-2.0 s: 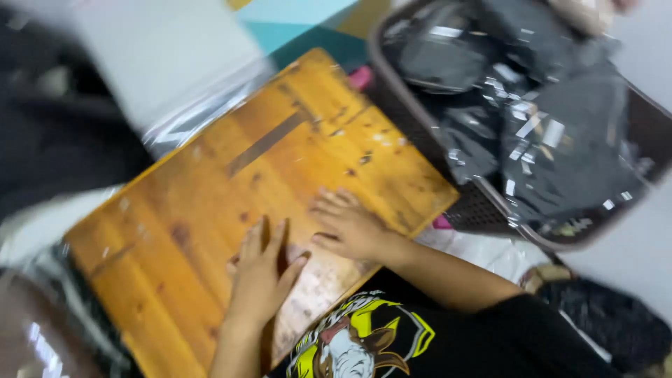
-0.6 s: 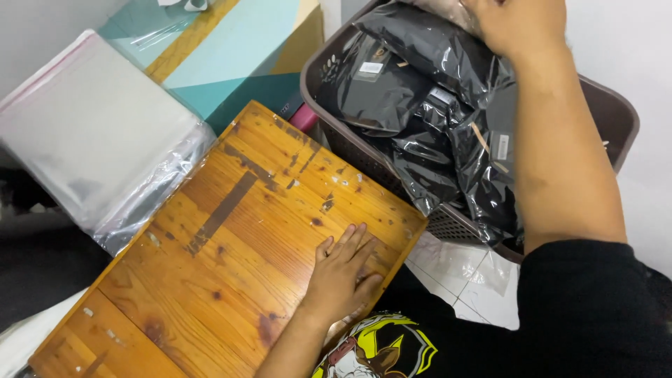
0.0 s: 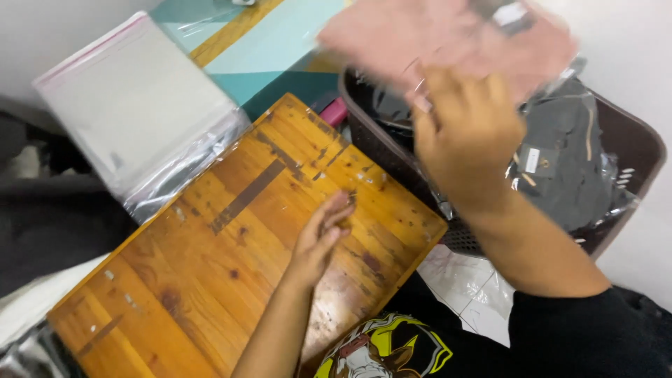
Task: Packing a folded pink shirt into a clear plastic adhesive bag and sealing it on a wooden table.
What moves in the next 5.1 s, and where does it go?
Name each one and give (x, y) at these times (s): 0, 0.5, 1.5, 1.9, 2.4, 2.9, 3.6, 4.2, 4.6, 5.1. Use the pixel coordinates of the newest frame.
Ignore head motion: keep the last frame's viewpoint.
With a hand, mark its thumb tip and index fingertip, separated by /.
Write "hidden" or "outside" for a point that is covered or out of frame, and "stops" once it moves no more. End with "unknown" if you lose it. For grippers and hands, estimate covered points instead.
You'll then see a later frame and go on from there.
pink collared shirt with tag: (446, 44) (284, 194) (253, 267) (255, 267) (261, 256) (236, 260) (212, 267) (229, 267) (226, 265) (222, 266)
clear plastic bag: (446, 44) (284, 194) (250, 263) (253, 262) (259, 252) (251, 251) (228, 255) (235, 261) (231, 259) (229, 260)
left hand: (337, 227)/(339, 190) (270, 233)/(283, 228) (213, 319)/(198, 280) (211, 314)/(189, 276) (212, 302)/(199, 274) (187, 304)/(182, 289) (137, 297)/(147, 288) (150, 296)/(161, 292) stops
right hand: (409, 86)/(423, 74) (281, 264)/(277, 236) (295, 172)/(244, 185) (284, 177)/(258, 188) (270, 189)/(265, 200) (302, 171)/(301, 171) (307, 182)/(301, 180) (297, 208)/(289, 200) (293, 210)/(276, 199) (269, 219)/(267, 210)

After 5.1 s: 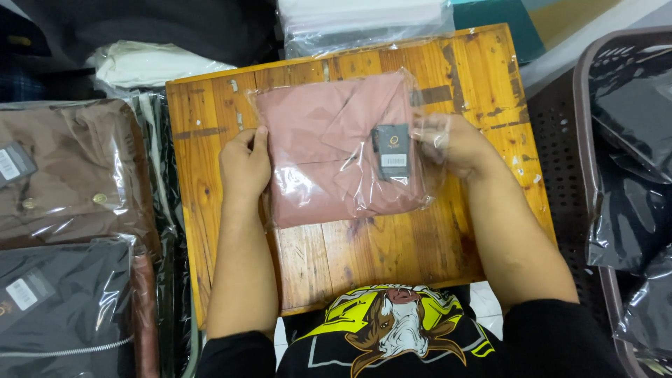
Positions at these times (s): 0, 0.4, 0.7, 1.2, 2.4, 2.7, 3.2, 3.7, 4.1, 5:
pink collared shirt with tag: (340, 149) (342, 149) (342, 147) (340, 148) (371, 151) (386, 154) (379, 168) (396, 157) stops
clear plastic bag: (349, 148) (349, 148) (350, 146) (346, 147) (331, 153) (308, 174) (289, 189) (194, 292) (66, 358) outside
left hand: (262, 130)/(269, 137) (261, 131)/(268, 138) (261, 129)/(267, 137) (262, 128)/(267, 135) (222, 130)/(225, 142) (233, 171)/(221, 157) (241, 217)/(234, 196) (120, 375)/(132, 340) outside outside
right hand: (412, 137)/(411, 127) (413, 129)/(419, 124) (415, 128)/(418, 125) (410, 138)/(404, 130) (434, 145)/(437, 139) (447, 135)/(464, 118) (429, 137)/(438, 110) (313, 200)/(297, 125) (171, 225)/(174, 220) outside

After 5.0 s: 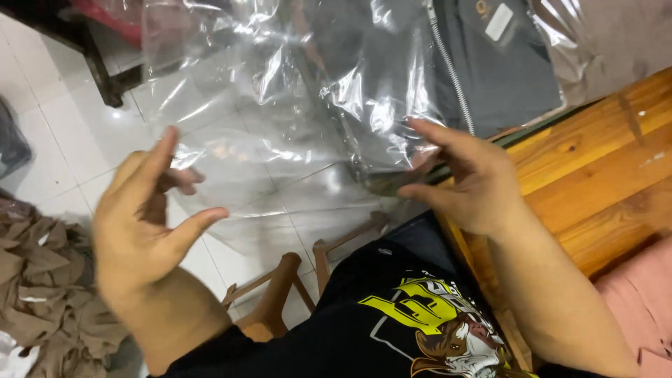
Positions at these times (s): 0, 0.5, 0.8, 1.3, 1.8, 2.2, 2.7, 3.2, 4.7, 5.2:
pink collared shirt with tag: (643, 310) (643, 310) (643, 310) (643, 310) (643, 310) (643, 310) (643, 310) (643, 310) (625, 312) (623, 331)
clear plastic bag: (284, 147) (216, 225) (268, 206) (189, 100) (259, 35) (250, 26) (249, 26) outside hidden hidden
left hand: (220, 212)/(175, 140) (130, 200)/(109, 188) (222, 173)/(206, 135) (149, 125)/(136, 123) (260, 70)/(236, 63) (272, 62)/(252, 38) (294, 67)/(294, 50) (266, 53)/(244, 33) (660, 302)/outside (658, 307)/(655, 272)
right hand: (400, 193)/(411, 126) (330, 232)/(324, 216) (339, 218)/(331, 211) (354, 218)/(352, 189) (356, 218)/(356, 193) (359, 220)/(358, 195) (364, 214)/(370, 210) (410, 259)/(395, 216) (663, 375)/outside outside

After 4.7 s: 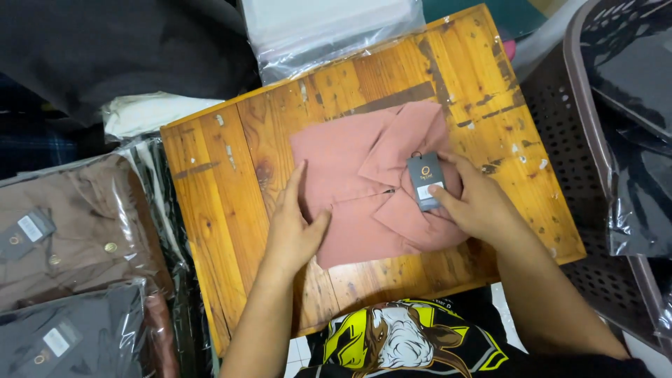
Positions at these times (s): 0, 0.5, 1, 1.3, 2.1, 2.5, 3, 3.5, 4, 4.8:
pink collared shirt with tag: (378, 184) (389, 199) (371, 222) (367, 222) stops
clear plastic bag with adhesive strip: hidden hidden hidden hidden outside outside outside outside (330, 116) (348, 227)
left hand: (330, 210)/(304, 158) (323, 228)/(306, 203) (323, 243)/(301, 225) (313, 227)/(296, 218) (288, 202)/(286, 196) (288, 202)/(287, 197) (286, 203)/(284, 198) (287, 202)/(284, 197) (277, 199)/(277, 187) (366, 223)/(333, 166)
right hand: (428, 186)/(440, 152) (473, 179)/(495, 158) (416, 191)/(434, 145) (408, 140)/(416, 121) (362, 54)/(358, 27) (356, 25)/(357, 21) (339, 33)/(331, 9) (340, 65)/(347, 61) (339, 217)/(346, 214) (351, 372)/(329, 335)

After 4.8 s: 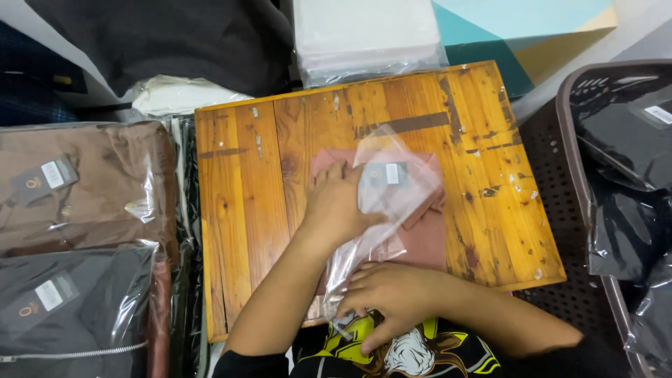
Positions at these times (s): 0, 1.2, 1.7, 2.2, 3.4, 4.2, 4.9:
clear plastic bag with adhesive strip: (376, 215) (343, 188) (364, 200) (384, 54) (373, 101) (367, 89) (359, 88)
left hand: (385, 220)/(360, 166) (274, 154)/(271, 143) (285, 149)/(287, 149) (256, 62)/(253, 55) (325, 179)/(329, 158) (335, 172)/(333, 166) (333, 172)/(329, 159)
right hand: (365, 352)/(342, 318) (404, 156)/(410, 99) (458, 129)/(470, 99) (532, 12)/(555, 11) (422, 192)/(451, 169) (413, 159)/(408, 132) (387, 168)/(377, 133)

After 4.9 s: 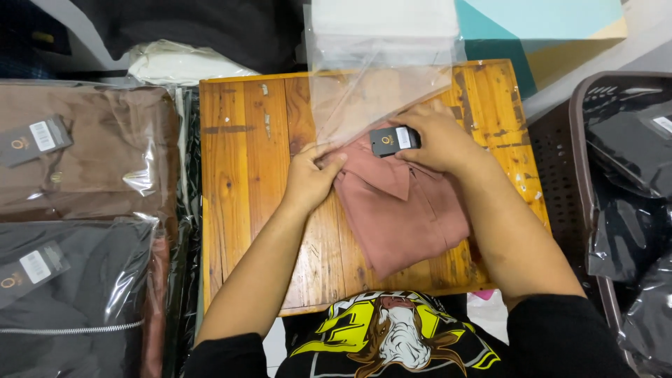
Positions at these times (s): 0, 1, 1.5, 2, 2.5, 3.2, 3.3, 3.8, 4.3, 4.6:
pink collared shirt with tag: (401, 197) (406, 191) (401, 189) (402, 196) (439, 199) (476, 196) (470, 200) (444, 205) (440, 202) (436, 203)
clear plastic bag with adhesive strip: (380, 71) (380, 76) (371, 77) (364, 80) (353, 88) (348, 116) (346, 109) stops
left hand: (344, 156)/(341, 143) (351, 172)/(341, 141) (354, 173)/(340, 142) (358, 168)/(341, 143) (326, 149)/(330, 149) (364, 188)/(356, 172) (355, 179)/(351, 174) (351, 172)/(346, 174) (352, 184)/(351, 175) (356, 178)/(367, 174)
right hand: (400, 157)/(392, 121) (435, 141)/(457, 124) (394, 154)/(419, 104) (356, 204)/(369, 159) (432, 189)/(429, 161) (467, 187)/(481, 162) (460, 190)/(472, 166) (431, 203)/(428, 180) (433, 199)/(430, 176) (428, 201)/(424, 178)

